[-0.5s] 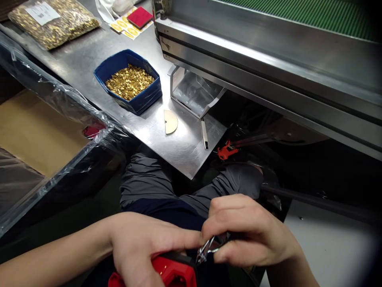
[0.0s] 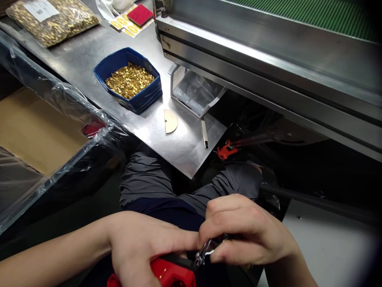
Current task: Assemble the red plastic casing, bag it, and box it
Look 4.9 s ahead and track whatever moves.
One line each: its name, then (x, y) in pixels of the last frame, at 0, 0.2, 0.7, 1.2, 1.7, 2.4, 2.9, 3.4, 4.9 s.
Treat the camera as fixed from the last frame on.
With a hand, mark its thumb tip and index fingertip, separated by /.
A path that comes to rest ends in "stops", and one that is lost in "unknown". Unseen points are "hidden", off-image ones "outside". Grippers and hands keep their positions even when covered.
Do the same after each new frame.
red plastic casing: hidden hidden (160, 268) (164, 224) (167, 229) (165, 232) (166, 231) (173, 228) (160, 256)
metal nail clipper: (206, 251) (203, 251) (210, 181) (194, 162) (171, 205) (165, 208) (166, 208) (195, 193) (161, 214)
right hand: (216, 272)/(199, 252) (209, 267)/(196, 253) (211, 183)/(207, 181) (195, 165)/(195, 163) (180, 221)/(176, 206) (174, 223)/(167, 208) (175, 220)/(168, 206) (200, 205)/(200, 195) (185, 227)/(175, 209)

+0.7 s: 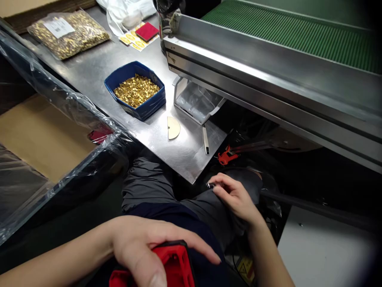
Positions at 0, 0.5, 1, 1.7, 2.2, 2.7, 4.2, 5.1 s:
red plastic casing: (167, 268) (168, 228) (170, 233) (169, 236) (170, 235) (176, 232) (164, 259) (172, 238)
metal nail clipper: (211, 186) (196, 168) (177, 209) (172, 212) (172, 212) (198, 198) (169, 217) (172, 225)
left hand: outside/(212, 259) (164, 188)/(187, 196) (165, 196)/(188, 201) (166, 202)/(185, 199) (168, 203)/(185, 196) (167, 199)/(188, 202) (173, 199)/(193, 223) (155, 201)/(180, 195)
right hand: (212, 188)/(208, 186) (197, 170)/(196, 168) (183, 225)/(180, 210) (177, 227)/(172, 212) (178, 224)/(172, 210) (202, 210)/(203, 199) (188, 231)/(179, 213) (180, 237)/(179, 224)

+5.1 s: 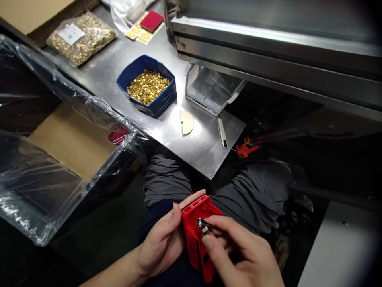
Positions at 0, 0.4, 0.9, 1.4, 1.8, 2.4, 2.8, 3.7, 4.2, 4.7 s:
red plastic casing: (201, 237) (203, 232) (204, 231) (205, 226) (188, 226) (180, 192) (182, 181) (183, 221) (166, 215) (174, 230)
metal nail clipper: (204, 226) (195, 229) (195, 230) (226, 200) (208, 152) (206, 141) stops
beige half-round pad: (187, 122) (187, 122) (187, 122) (187, 122) (187, 122) (187, 122) (187, 122) (187, 122) (181, 123) (197, 245)
left hand: (180, 199)/(204, 192) (182, 208)/(203, 195) (181, 211)/(202, 195) (178, 201)/(199, 192) (178, 184)/(202, 188) (179, 175)/(177, 168) (184, 163)/(184, 171) (176, 214)/(205, 197) (151, 200)/(172, 189) (175, 191)/(184, 198)
right hand: (210, 236)/(207, 223) (202, 236)/(194, 228) (201, 233)/(193, 232) (234, 204)/(227, 197) (208, 154)/(210, 149) (206, 153)/(206, 145) (187, 195)/(185, 190) (178, 192)/(193, 206) (182, 124)/(187, 123) (201, 259)/(191, 243)

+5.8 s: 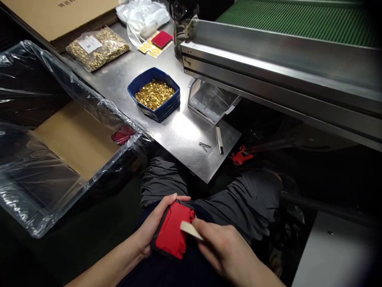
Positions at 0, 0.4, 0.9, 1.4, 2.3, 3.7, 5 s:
beige half-round pad: (191, 230) (177, 237) (179, 238) (182, 240) (181, 222) (184, 227) (185, 142)
left hand: (177, 196)/(189, 200) (175, 196)/(188, 199) (174, 194)/(188, 197) (175, 195)/(188, 198) (176, 194)/(188, 197) (176, 193)/(186, 196) (175, 256)/(174, 186)
right hand: (194, 249)/(186, 242) (192, 248)/(184, 241) (191, 246)/(187, 247) (191, 243)/(186, 241) (191, 239)/(186, 237) (194, 237)/(188, 232) (195, 136)/(199, 134)

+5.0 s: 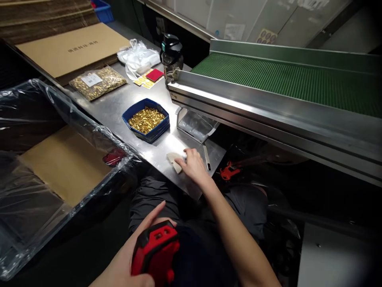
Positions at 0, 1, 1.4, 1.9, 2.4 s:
red plastic casing: (155, 254) (143, 233) (140, 235) (149, 225) (137, 229)
orange air blow gun: (229, 171) (195, 247) (175, 239) (189, 223) (210, 227)
left hand: (157, 279)/(162, 206) (140, 217)/(146, 207) (137, 220)/(144, 210) (147, 244)/(158, 203) (134, 207)/(150, 204)
right hand: (183, 156)/(187, 153) (210, 250)/(203, 245) (188, 251)/(192, 246) (194, 232)/(202, 232) (223, 223)/(213, 210)

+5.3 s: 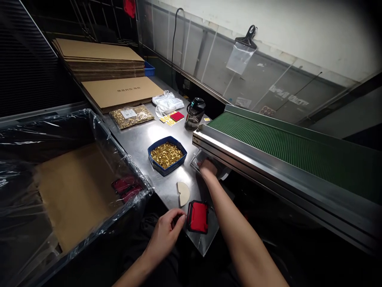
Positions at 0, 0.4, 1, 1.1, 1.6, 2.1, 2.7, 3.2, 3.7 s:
red plastic casing: (198, 217) (198, 217) (198, 217) (198, 217) (198, 217) (198, 217) (198, 216) (177, 284) (174, 272)
small clear plastic bag: hidden (202, 162) (227, 208) (228, 229) outside outside (169, 263) (173, 259) (173, 257)
left hand: (186, 215)/(188, 219) (183, 213)/(185, 217) (223, 203)/(219, 203) (228, 216)/(223, 217) outside (210, 267)/(205, 277) (164, 260)/(146, 274) (170, 255)/(156, 283) (165, 250)/outside

